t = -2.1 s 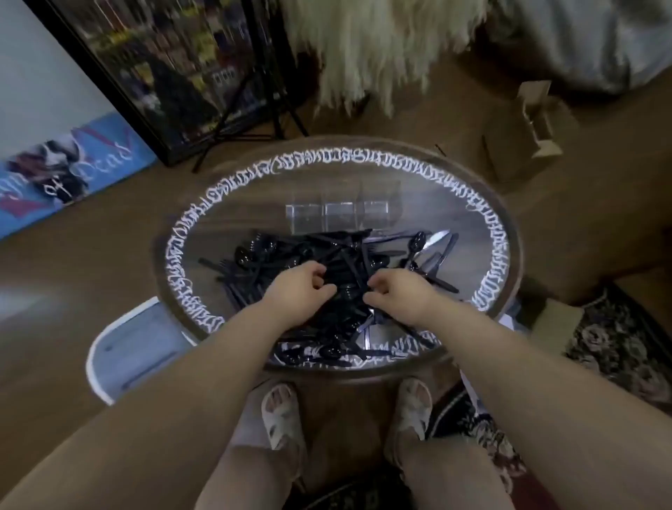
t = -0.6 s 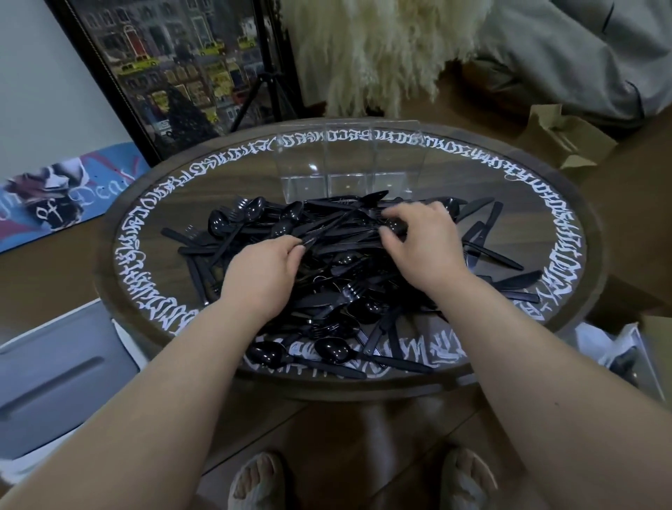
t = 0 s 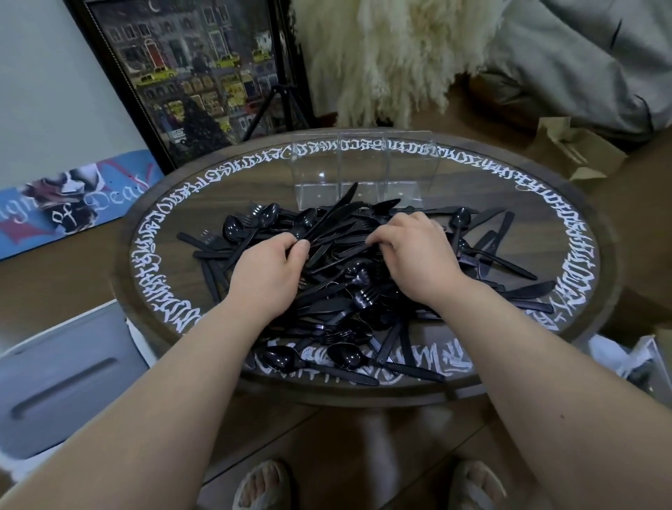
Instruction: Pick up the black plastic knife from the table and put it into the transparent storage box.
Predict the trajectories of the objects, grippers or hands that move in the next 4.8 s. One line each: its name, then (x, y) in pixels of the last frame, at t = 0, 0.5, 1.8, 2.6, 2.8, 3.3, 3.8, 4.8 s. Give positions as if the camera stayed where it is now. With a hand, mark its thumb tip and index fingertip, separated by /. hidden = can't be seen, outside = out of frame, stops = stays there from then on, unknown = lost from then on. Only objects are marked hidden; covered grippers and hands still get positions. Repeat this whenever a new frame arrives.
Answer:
black plastic knives: (328, 215) (336, 221) (359, 245) (370, 243) (367, 251) (364, 243) (367, 242) (333, 87)
left hand: (304, 236)/(299, 258) (316, 245)/(307, 277) (340, 255)/(355, 306) (341, 244)/(350, 239) (340, 236)/(351, 243) (341, 246)/(353, 284) (340, 254)/(342, 285) (285, 151)/(293, 132)
right hand: (382, 237)/(364, 238) (363, 244)/(374, 223) (386, 217)/(389, 213) (399, 224)/(409, 228) (396, 222)/(409, 228) (386, 218)/(388, 221) (400, 210)/(398, 199) (360, 38)/(348, 26)

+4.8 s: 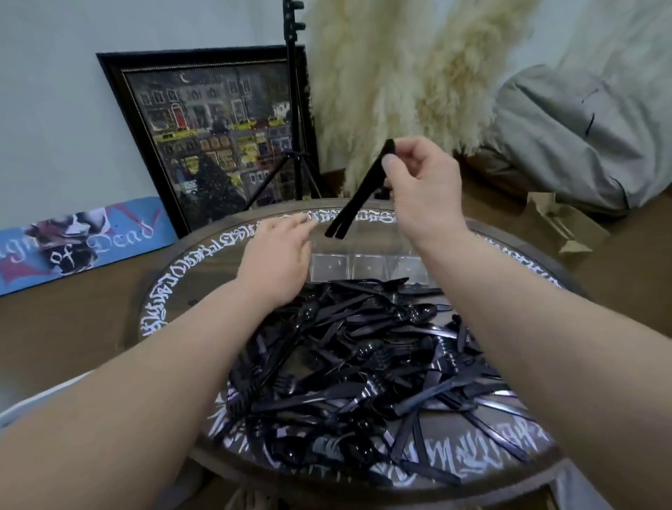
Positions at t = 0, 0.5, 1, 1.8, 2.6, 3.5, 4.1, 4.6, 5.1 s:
black plastic knives: (360, 191) (325, 236) stops
black plastic knives: hidden hidden hidden (426, 291) (449, 291) (468, 303) (458, 317) (453, 315) (411, 310)
black plastic knife: hidden hidden hidden (493, 299) (491, 299) (508, 337) (501, 340) (504, 327) (457, 290)
left hand: (309, 237)/(315, 218) (306, 251)/(317, 230) (347, 313)/(349, 287) (375, 308)/(380, 301) (428, 292)/(425, 285) (448, 315)/(447, 302) (440, 334)/(434, 322) (435, 335)/(429, 323) (385, 334)/(387, 324)
right hand: (388, 159)/(381, 154) (320, 202)/(318, 191) (401, 291)/(394, 282) (464, 315)/(458, 307) (509, 301)/(509, 288) (510, 339)/(507, 328) (515, 346)/(511, 341) (519, 347)/(525, 350) (460, 342)/(459, 350)

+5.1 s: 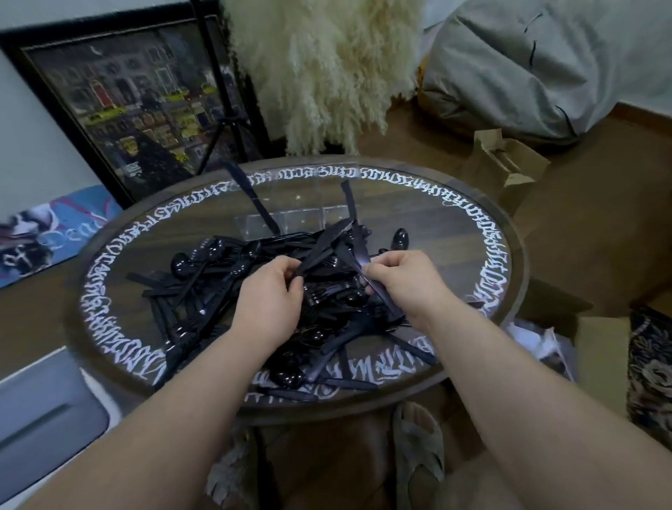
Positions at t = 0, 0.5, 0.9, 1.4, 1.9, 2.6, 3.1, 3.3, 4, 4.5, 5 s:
black plastic knives: (320, 248) (302, 266) (297, 258) (284, 243) (297, 259) (302, 264) (302, 267) (299, 271) (291, 237) (246, 146) (245, 194)
black plastic knife: (354, 223) (334, 237) (336, 233) (307, 265) hidden hidden hidden hidden hidden hidden hidden
left hand: (298, 274)/(302, 266) (287, 300)/(305, 285) (272, 288)/(287, 277) (252, 266)/(256, 255) (263, 278)/(270, 273) (266, 280)/(275, 264) (268, 280)/(278, 262) (269, 282)/(277, 262) (253, 251)/(263, 232) (223, 216)/(230, 189) (225, 226)/(228, 191)
right hand: (367, 271)/(364, 278) (308, 283)/(314, 282) (311, 267)/(315, 269) (338, 261)/(332, 260) (326, 261)/(323, 253) (333, 253)/(330, 236) (339, 260)/(321, 242) (329, 256)/(319, 250) (302, 225)/(299, 218) (245, 117)/(235, 117) (246, 172)/(238, 157)

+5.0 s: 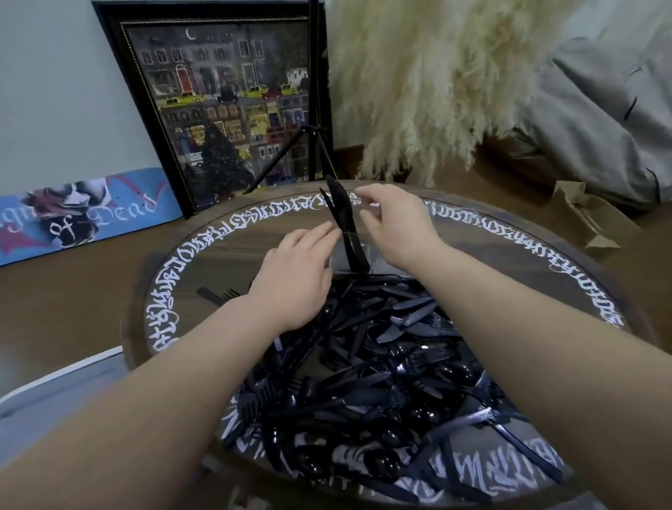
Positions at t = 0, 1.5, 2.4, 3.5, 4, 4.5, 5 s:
black plastic knives: hidden (425, 330) (396, 310) (397, 300) (397, 284) (385, 290) (405, 300)
left hand: (329, 263)/(338, 222) (386, 338)/(376, 321) (374, 340)/(380, 340) (349, 377)/(344, 370) (362, 311)/(363, 304) (386, 317)/(389, 309) (390, 327)/(410, 314)
right hand: (366, 205)/(356, 185) (462, 330)/(452, 319) (433, 331)/(418, 310) (424, 320)/(414, 303) (410, 322)/(404, 316) (391, 333)/(389, 348) (407, 326)/(396, 325)

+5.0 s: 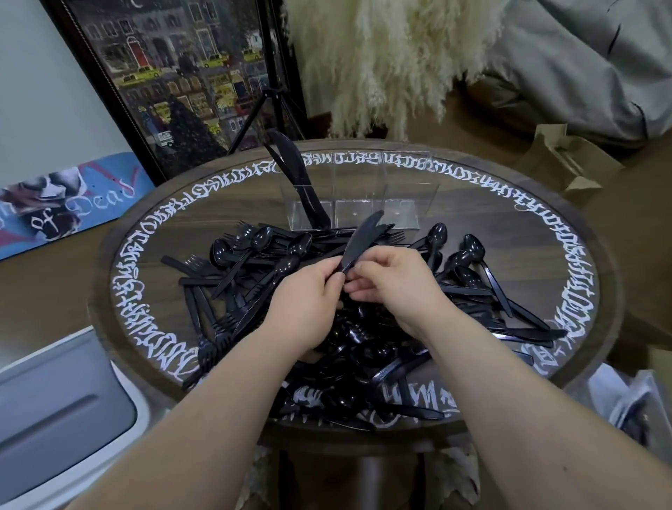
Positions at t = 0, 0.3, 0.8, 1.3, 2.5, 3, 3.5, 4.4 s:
black plastic knives: (357, 246) (356, 254) (355, 256) (355, 249) (299, 176) (297, 170) (300, 176) (301, 180)
left hand: (339, 271)/(359, 258) (337, 272)/(346, 251) (331, 273)/(342, 246) (314, 260)/(328, 245) (274, 142)/(277, 139) (269, 133)/(277, 126) (272, 148)/(271, 139) (273, 226)/(274, 213)
right hand: (357, 270)/(343, 268) (377, 246)/(379, 218) (369, 241)/(362, 231) (379, 236)/(376, 235) (289, 143)/(281, 131) (291, 139)/(285, 131) (288, 148)/(290, 137) (319, 204)/(316, 184)

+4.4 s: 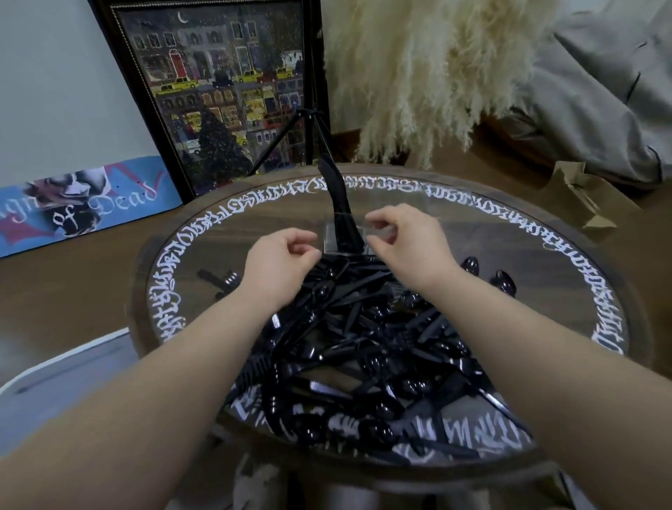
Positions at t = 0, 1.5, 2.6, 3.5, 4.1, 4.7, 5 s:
black plastic knives: hidden (508, 363) (498, 358) (516, 318) (394, 287) (362, 280) (350, 273)
black plastic knife: hidden hidden hidden (557, 305) (438, 300) (402, 300) (377, 322)
left hand: (317, 251)/(318, 239) (469, 396)/(471, 331) (463, 387)/(466, 356) (470, 366)/(463, 331) (412, 299)/(398, 337) (343, 285)/(351, 302) (357, 292)/(364, 296)
right hand: (367, 235)/(363, 215) (527, 381)/(527, 345) (521, 369)/(516, 349) (557, 324)/(548, 326) (426, 329)/(431, 332) (381, 326)/(390, 335) (361, 349)/(380, 358)

